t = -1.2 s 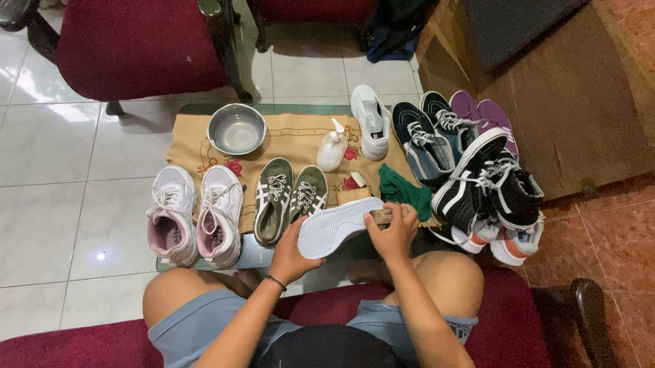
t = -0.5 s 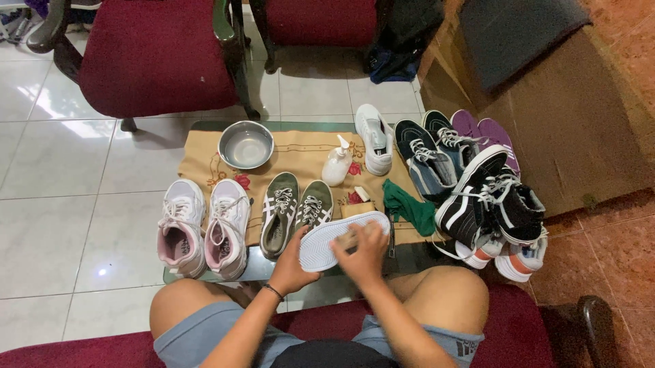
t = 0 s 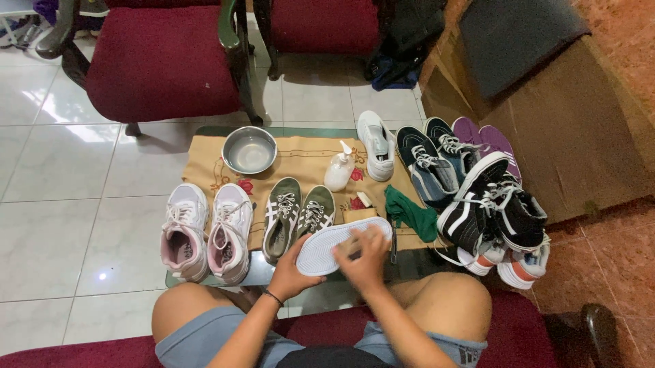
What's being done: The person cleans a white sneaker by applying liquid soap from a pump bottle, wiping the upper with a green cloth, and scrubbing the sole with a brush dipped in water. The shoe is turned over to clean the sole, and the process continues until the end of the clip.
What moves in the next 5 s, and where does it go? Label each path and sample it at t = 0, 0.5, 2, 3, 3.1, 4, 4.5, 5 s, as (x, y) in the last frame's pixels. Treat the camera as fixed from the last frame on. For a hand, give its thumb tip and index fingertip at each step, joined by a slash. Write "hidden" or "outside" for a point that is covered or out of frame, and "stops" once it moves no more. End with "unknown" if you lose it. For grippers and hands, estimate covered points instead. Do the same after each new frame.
small wooden scrub brush: (349, 247) (332, 254) (374, 235) (370, 238) (348, 259) (360, 244) (357, 251) (364, 245)
right hand: (334, 249)/(349, 232) (317, 266)/(326, 245) (360, 237)/(376, 225) (356, 240)/(372, 229) (332, 268)/(346, 248) (344, 249)/(358, 234) (340, 258)/(354, 243) (350, 248)/(366, 234)

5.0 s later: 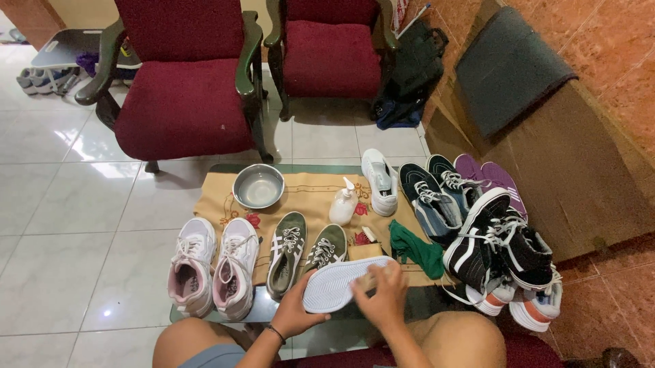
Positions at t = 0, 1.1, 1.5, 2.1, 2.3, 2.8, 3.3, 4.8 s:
small wooden scrub brush: (366, 281) (361, 257) (352, 258) (355, 271) (342, 291) (362, 280) (359, 286) (356, 292)
right hand: (353, 285)/(368, 270) (347, 260)/(361, 253) (335, 261)/(350, 254) (339, 276)/(355, 265) (326, 299)/(340, 282) (348, 284)/(361, 272) (345, 293)/(358, 273) (341, 299)/(356, 282)

